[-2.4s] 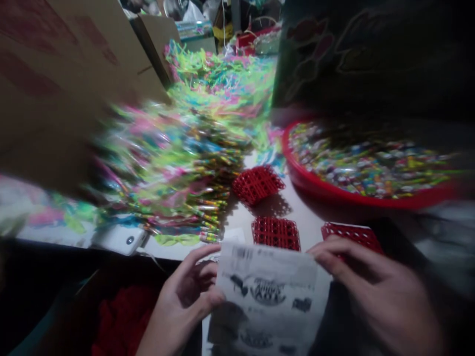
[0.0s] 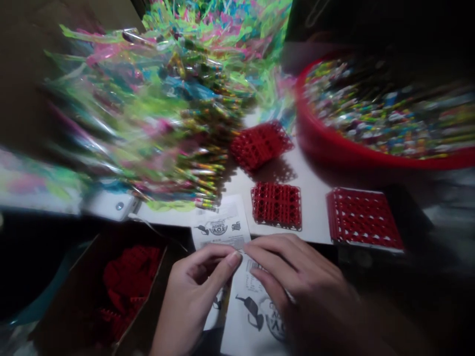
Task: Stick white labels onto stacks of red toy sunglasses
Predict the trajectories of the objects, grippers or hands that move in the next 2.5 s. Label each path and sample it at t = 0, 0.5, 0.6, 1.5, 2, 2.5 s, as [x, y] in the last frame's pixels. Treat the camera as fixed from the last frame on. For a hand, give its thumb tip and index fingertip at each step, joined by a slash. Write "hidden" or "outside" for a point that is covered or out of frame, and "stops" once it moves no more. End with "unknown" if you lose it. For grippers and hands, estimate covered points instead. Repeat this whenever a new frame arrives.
white Toy Candy label: [258, 311] [247, 307] [247, 308] [249, 312] [250, 316] [252, 311]
label sheet with yellow backing: [241, 331] [233, 326] [233, 327] [233, 327] [234, 331] [236, 327]
left hand: [240, 253]/[238, 260] [235, 250]/[236, 262] [235, 251]/[236, 263] [235, 259]/[239, 261] [234, 259]/[238, 268] [237, 266]/[237, 274]
right hand: [268, 260]/[243, 251] [272, 290]/[237, 262] [268, 289]/[236, 261] [257, 283]/[235, 260] [251, 293]/[230, 267] [255, 292]/[232, 267]

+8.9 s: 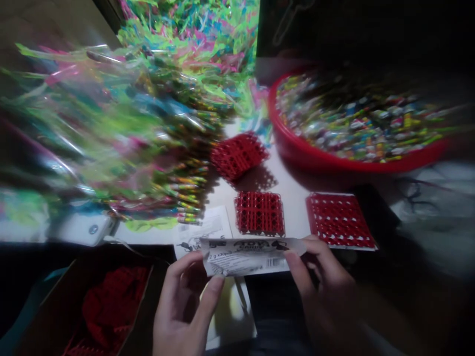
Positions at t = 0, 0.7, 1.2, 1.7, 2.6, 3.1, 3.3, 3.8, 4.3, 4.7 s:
white Toy Candy label: [249, 256] hidden hidden [289, 225] [261, 261] [256, 231] [256, 227] [256, 228] [256, 231] [254, 224]
stack of red toy sunglasses: [260, 213] [260, 213] [261, 222] [253, 201] stops
left hand: [213, 270]/[198, 254] [255, 245]/[255, 214] [268, 244]/[260, 212] [281, 233]/[239, 173] [225, 274]/[233, 266] [227, 228]/[231, 225] [229, 223]/[232, 222] [226, 234]/[231, 218] [227, 229]/[227, 221] [229, 216]/[232, 214]

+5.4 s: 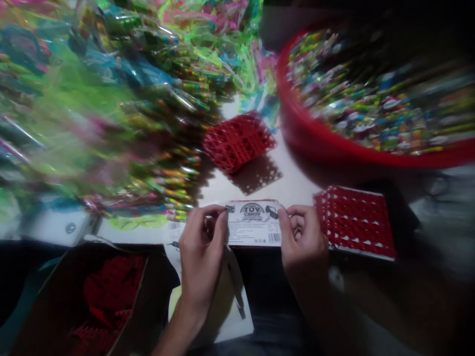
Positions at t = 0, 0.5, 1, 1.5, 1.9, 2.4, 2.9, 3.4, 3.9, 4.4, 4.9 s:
stack of red toy sunglasses: [254, 203] [254, 203] [254, 203] [254, 203] [254, 203] [254, 203] [254, 203] [254, 203] [254, 226] [256, 226] [267, 227]
left hand: [224, 214]/[226, 213] [228, 216]/[228, 214] [229, 220]/[227, 215] [229, 219]/[227, 212] [229, 219]/[227, 211] [229, 219]/[228, 210] [231, 229]/[231, 207] [231, 233]/[230, 208] [234, 236]/[230, 207] [233, 236]/[229, 209] [222, 248]/[204, 220]
right hand: [280, 212]/[284, 217] [281, 212]/[283, 217] [280, 212]/[283, 217] [280, 211]/[282, 217] [281, 209]/[282, 216] [282, 207]/[282, 215] [280, 203]/[280, 217] [275, 214]/[279, 215] [273, 234]/[278, 207] [284, 234]/[282, 231] [296, 233]/[301, 233]

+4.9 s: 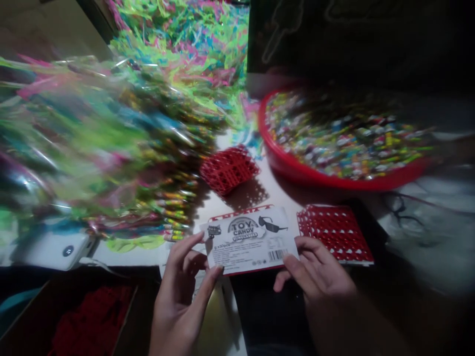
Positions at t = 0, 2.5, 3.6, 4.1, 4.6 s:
white Toy Candy label: [249, 240] [225, 255] [230, 206] [217, 226] [231, 280]
stack of red toy sunglasses: [249, 238] [228, 278] [241, 271] [236, 296] [229, 347]
left hand: [215, 263]/[200, 237] [193, 312]/[196, 327] [252, 319]/[245, 306] [191, 287]/[199, 252] [214, 309]/[212, 292]
right hand: [278, 246]/[284, 247] [259, 318]/[260, 285] [277, 302]/[248, 306] [266, 327]/[239, 322] [252, 308]/[247, 281]

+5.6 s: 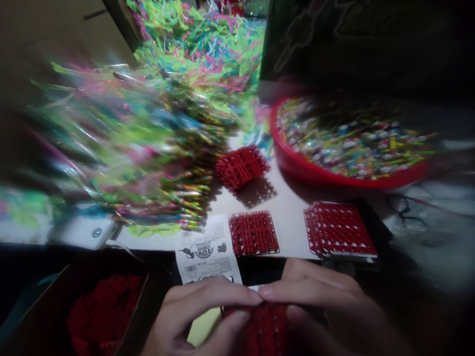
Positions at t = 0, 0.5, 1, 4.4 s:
stack of red toy sunglasses: [256, 326] [263, 319] [261, 319] [320, 235]
label sheet with yellow backing: [206, 326] [206, 326] [206, 326] outside
left hand: [248, 302]/[254, 300] [238, 296]/[240, 280] [238, 296]/[246, 282] [182, 318]/[197, 317]
right hand: [280, 312]/[260, 293] [281, 299]/[271, 273] [275, 299]/[260, 277] [217, 307]/[190, 282]

